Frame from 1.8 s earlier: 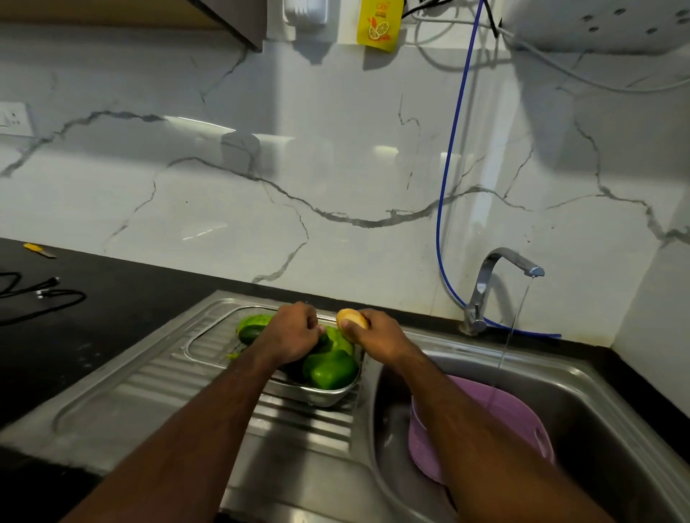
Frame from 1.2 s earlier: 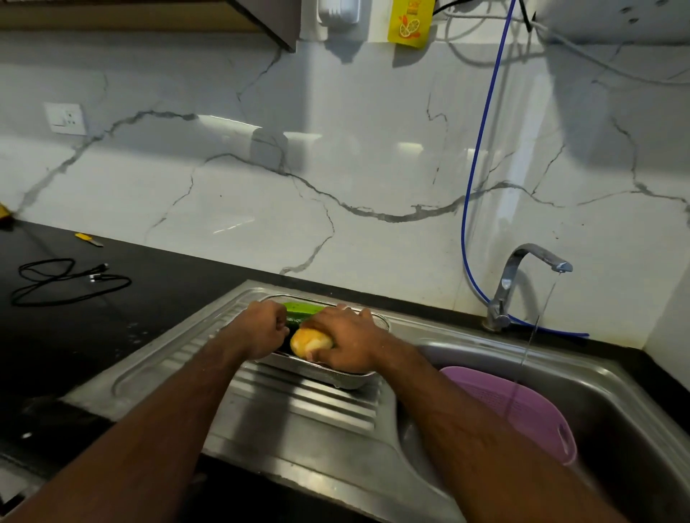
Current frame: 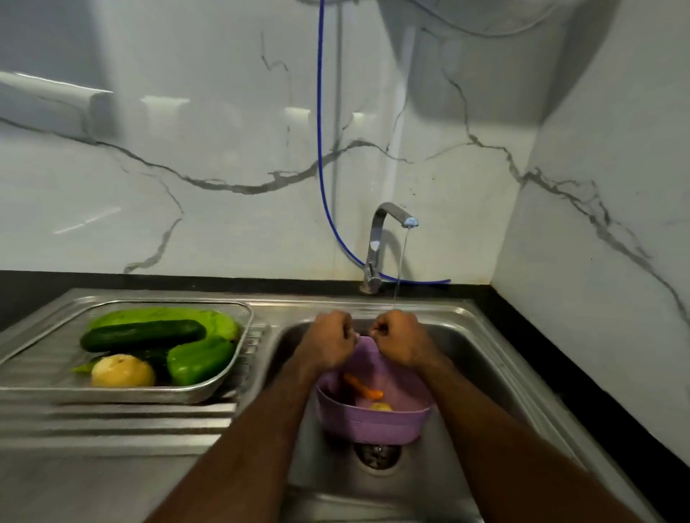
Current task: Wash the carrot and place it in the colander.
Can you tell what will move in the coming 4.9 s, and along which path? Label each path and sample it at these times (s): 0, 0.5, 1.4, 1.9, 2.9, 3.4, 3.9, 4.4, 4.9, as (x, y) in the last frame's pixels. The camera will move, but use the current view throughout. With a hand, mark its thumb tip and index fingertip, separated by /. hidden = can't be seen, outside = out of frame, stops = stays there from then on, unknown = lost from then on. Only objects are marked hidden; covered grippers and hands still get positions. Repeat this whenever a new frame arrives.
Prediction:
orange carrot: (363, 388) (365, 389) (391, 318) (388, 327) (389, 309) (391, 318) (399, 318) (394, 318) (387, 325)
left hand: (354, 336)/(350, 341) (359, 355)/(358, 357) (383, 328)/(393, 345) (387, 339)/(396, 349) (374, 324)/(387, 335) (385, 328)/(391, 322) (388, 329)/(397, 327) (387, 326)/(393, 329) (375, 323)/(390, 340)
right hand: (377, 337)/(372, 343) (365, 387)/(377, 389) (383, 320)/(372, 321) (388, 312)/(375, 327) (378, 320)/(368, 317) (398, 309)/(369, 319) (399, 310)/(381, 319) (395, 309)/(378, 319) (393, 308)/(379, 318)

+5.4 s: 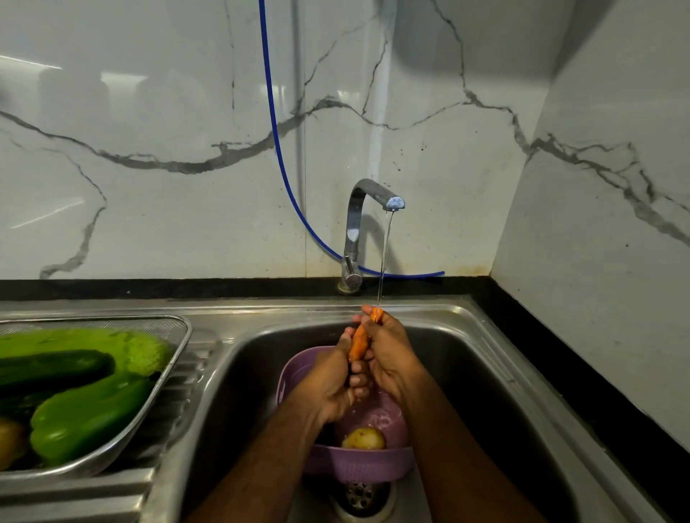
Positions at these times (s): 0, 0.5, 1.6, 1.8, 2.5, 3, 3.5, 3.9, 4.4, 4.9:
orange carrot: (363, 335) (361, 343) (372, 327) (373, 325) (384, 323) (380, 317) (385, 313) (372, 324) (368, 339) (361, 341)
left hand: (349, 328)/(367, 356) (361, 362)/(354, 342) (358, 346)/(357, 331) (361, 337)/(359, 327) (370, 333)/(374, 325) (355, 317)/(378, 332) (368, 339)/(376, 348) (365, 345)/(363, 349) (368, 365)/(364, 352) (360, 348)/(363, 345)
right hand: (368, 317)/(358, 315) (375, 314)/(357, 320) (374, 325)/(368, 320) (375, 323)/(365, 321) (390, 320)/(379, 310) (388, 310)/(361, 316) (369, 321)/(366, 317) (371, 314)/(359, 316) (374, 323)/(364, 321) (369, 328)/(358, 327)

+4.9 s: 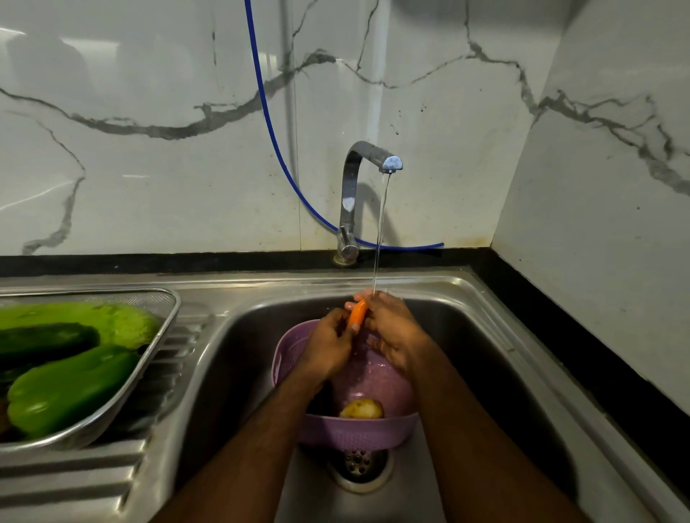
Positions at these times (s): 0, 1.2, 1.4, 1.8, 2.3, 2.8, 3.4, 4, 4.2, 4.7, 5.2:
orange carrot: (358, 314) (386, 297) (381, 296) (365, 313) (362, 300) (368, 300) (373, 304) (369, 303) (371, 301) (362, 312) (377, 300)
left hand: (357, 321)/(360, 318) (372, 316)/(377, 306) (366, 314)/(375, 311) (362, 334)/(354, 334) (346, 302)/(368, 322) (360, 319)/(368, 322) (352, 307)/(365, 331) (354, 330)/(360, 328) (356, 324)/(360, 320) (364, 323)/(357, 310) (357, 306)/(370, 314)
right hand: (366, 300)/(355, 299) (390, 293)/(376, 295) (384, 294)/(373, 294) (366, 291)/(353, 303) (359, 292)/(345, 295) (361, 301)/(354, 303) (381, 285)/(366, 291) (357, 297)/(348, 304) (359, 297)/(349, 301) (377, 294)/(367, 300) (400, 280)/(380, 290)

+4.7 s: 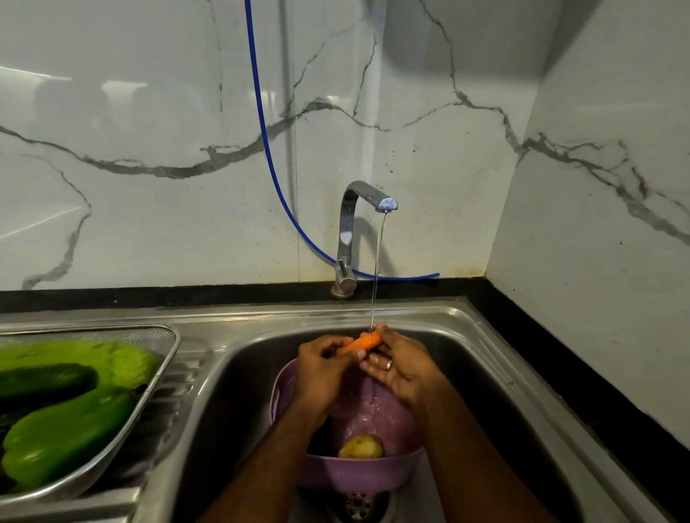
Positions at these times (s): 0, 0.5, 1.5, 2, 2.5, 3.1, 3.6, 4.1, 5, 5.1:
orange carrot: (361, 344) (375, 332) (366, 339) (374, 348) (369, 328) (368, 343) (330, 370) (236, 328) (26, 378) (26, 378)
left hand: (363, 356)/(356, 343) (355, 338)/(368, 346) (351, 357)/(366, 367) (382, 376)/(374, 366) (355, 337)/(367, 355) (369, 376)/(369, 370) (282, 348)/(276, 344) (141, 324)/(132, 331) outside outside
right hand: (375, 326)/(366, 332) (398, 311)/(378, 322) (366, 324)/(354, 330) (382, 310)/(366, 340) (358, 328)/(351, 333) (363, 340)/(362, 342) (330, 387)/(332, 385) (217, 334)/(227, 343) (15, 360)/(12, 358) (39, 353)/(33, 357)

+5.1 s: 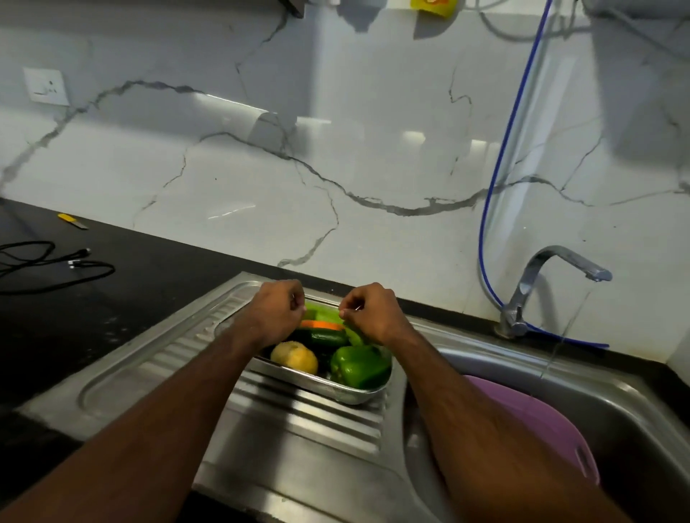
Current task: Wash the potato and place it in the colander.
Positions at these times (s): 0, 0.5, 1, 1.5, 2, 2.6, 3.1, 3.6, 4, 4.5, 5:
yellow potato: (516, 471) (516, 471) (516, 471) (503, 467) (532, 391) (532, 379) (526, 380) (543, 384) (536, 380) stops
left hand: (305, 306)/(302, 308) (463, 334)/(461, 334) (500, 410)/(498, 411) (493, 415)/(495, 418) (517, 393)/(523, 404) (536, 396)/(536, 385) (524, 396)/(527, 373) (522, 385)/(523, 388) (545, 401)/(532, 383) (543, 395)/(547, 375) (535, 389)/(532, 370)
right hand: (337, 314)/(340, 315) (485, 361)/(484, 360) (508, 463)/(504, 453) (503, 461)/(495, 450) (526, 377)/(518, 381) (538, 369)/(515, 377) (522, 378)/(517, 371) (524, 381)/(527, 369) (546, 371)/(529, 367) (539, 368)/(530, 364) (522, 372)/(529, 366)

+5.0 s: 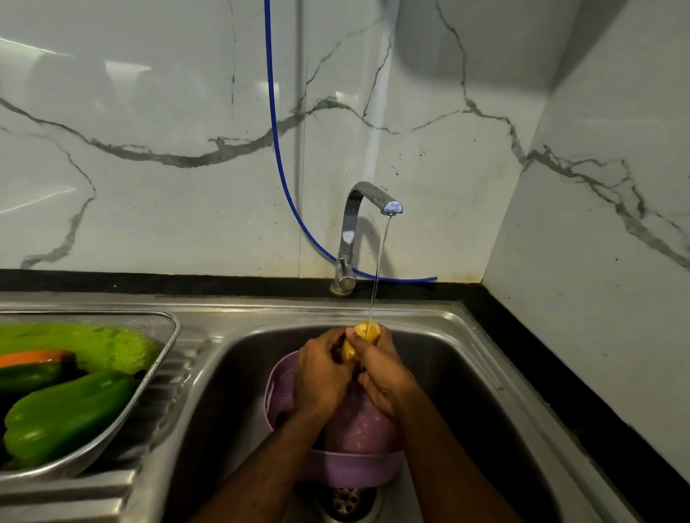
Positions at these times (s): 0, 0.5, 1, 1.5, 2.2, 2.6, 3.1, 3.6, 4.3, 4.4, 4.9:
left hand: (359, 349)/(355, 328) (364, 355)/(366, 334) (358, 347)/(360, 333) (356, 341)/(359, 320) (364, 355)/(372, 324) (366, 351)/(373, 342) (361, 360)/(362, 326) (363, 357)/(365, 332) (364, 363)/(350, 339) (357, 351)/(345, 338) (337, 328)/(357, 354)
right hand: (348, 332)/(358, 322) (351, 325)/(360, 323) (375, 323)/(367, 319) (361, 326)/(348, 326) (363, 324)/(372, 315) (357, 314)/(365, 305) (360, 319)/(362, 315) (360, 317)/(367, 316) (372, 320)/(364, 316) (364, 321)/(357, 315) (359, 315)/(354, 314)

